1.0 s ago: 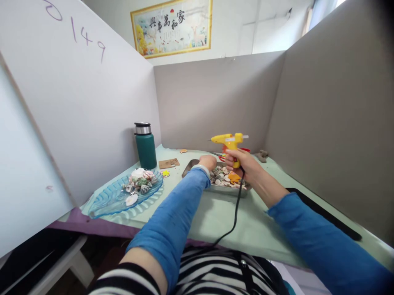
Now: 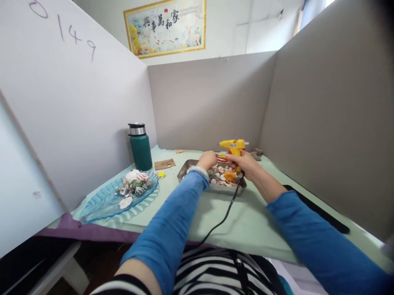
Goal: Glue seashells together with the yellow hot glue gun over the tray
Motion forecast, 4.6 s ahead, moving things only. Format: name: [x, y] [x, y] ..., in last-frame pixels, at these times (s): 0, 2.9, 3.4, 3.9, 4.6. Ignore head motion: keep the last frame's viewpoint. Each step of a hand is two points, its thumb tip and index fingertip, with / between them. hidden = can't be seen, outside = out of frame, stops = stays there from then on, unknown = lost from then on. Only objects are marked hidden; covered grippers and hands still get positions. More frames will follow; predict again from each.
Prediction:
yellow hot glue gun: [235, 147] [230, 156] [230, 155] [230, 156] hidden
left hand: [214, 162]/[213, 162] [209, 173]/[209, 171] unknown
right hand: [222, 155]/[227, 154] [224, 164]/[224, 163] stops

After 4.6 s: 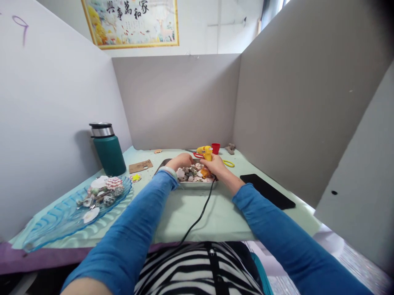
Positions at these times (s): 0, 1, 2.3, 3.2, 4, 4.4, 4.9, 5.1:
left hand: [188, 167]/[192, 166] [184, 167]/[187, 166] [201, 162]/[200, 159] [194, 166]/[194, 164] [187, 174]/[192, 172] [182, 172]/[184, 169] [174, 176]/[177, 172] [188, 160]/[189, 157]

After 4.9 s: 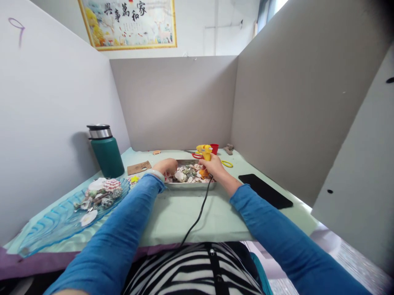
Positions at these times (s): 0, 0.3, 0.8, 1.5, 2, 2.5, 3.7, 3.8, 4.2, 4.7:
small dark seashell: hidden hidden hidden hidden hidden hidden [192, 162] [197, 161] [200, 159] [195, 156]
left hand: [173, 177]/[176, 174] [187, 161]/[188, 158] [185, 156]/[184, 152] [184, 158]/[184, 157] [179, 180]/[179, 177] [179, 175]/[182, 170] [197, 163]/[196, 162] [198, 163]/[197, 162] [200, 161]/[198, 160] [197, 157]/[194, 157]

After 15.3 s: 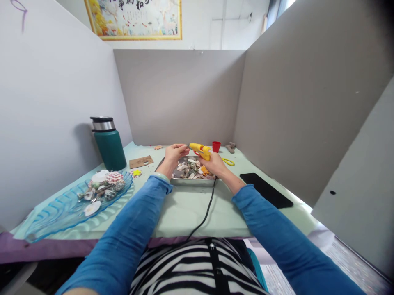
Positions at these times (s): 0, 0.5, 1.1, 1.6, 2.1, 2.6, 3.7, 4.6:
yellow hot glue gun: [202, 150] [203, 150] [202, 150] [202, 150] [209, 149] [209, 149] [215, 144] [215, 144]
small dark seashell: [187, 147] [188, 147] [187, 146] [187, 147] [196, 165] [197, 165] [201, 152] [202, 152]
left hand: [189, 145]/[185, 146] [190, 145]/[186, 146] [188, 145]/[184, 146] [187, 146]/[184, 146] [196, 166]/[196, 166] [193, 169]/[196, 169] [201, 150]/[199, 151] [199, 152]/[202, 155]
right hand: [201, 159]/[198, 158] [200, 158]/[199, 158] [201, 159]/[198, 157] [203, 159]/[200, 157] [207, 156]/[206, 155] [207, 157]/[206, 155] [203, 153]/[208, 149] [205, 153]/[209, 148]

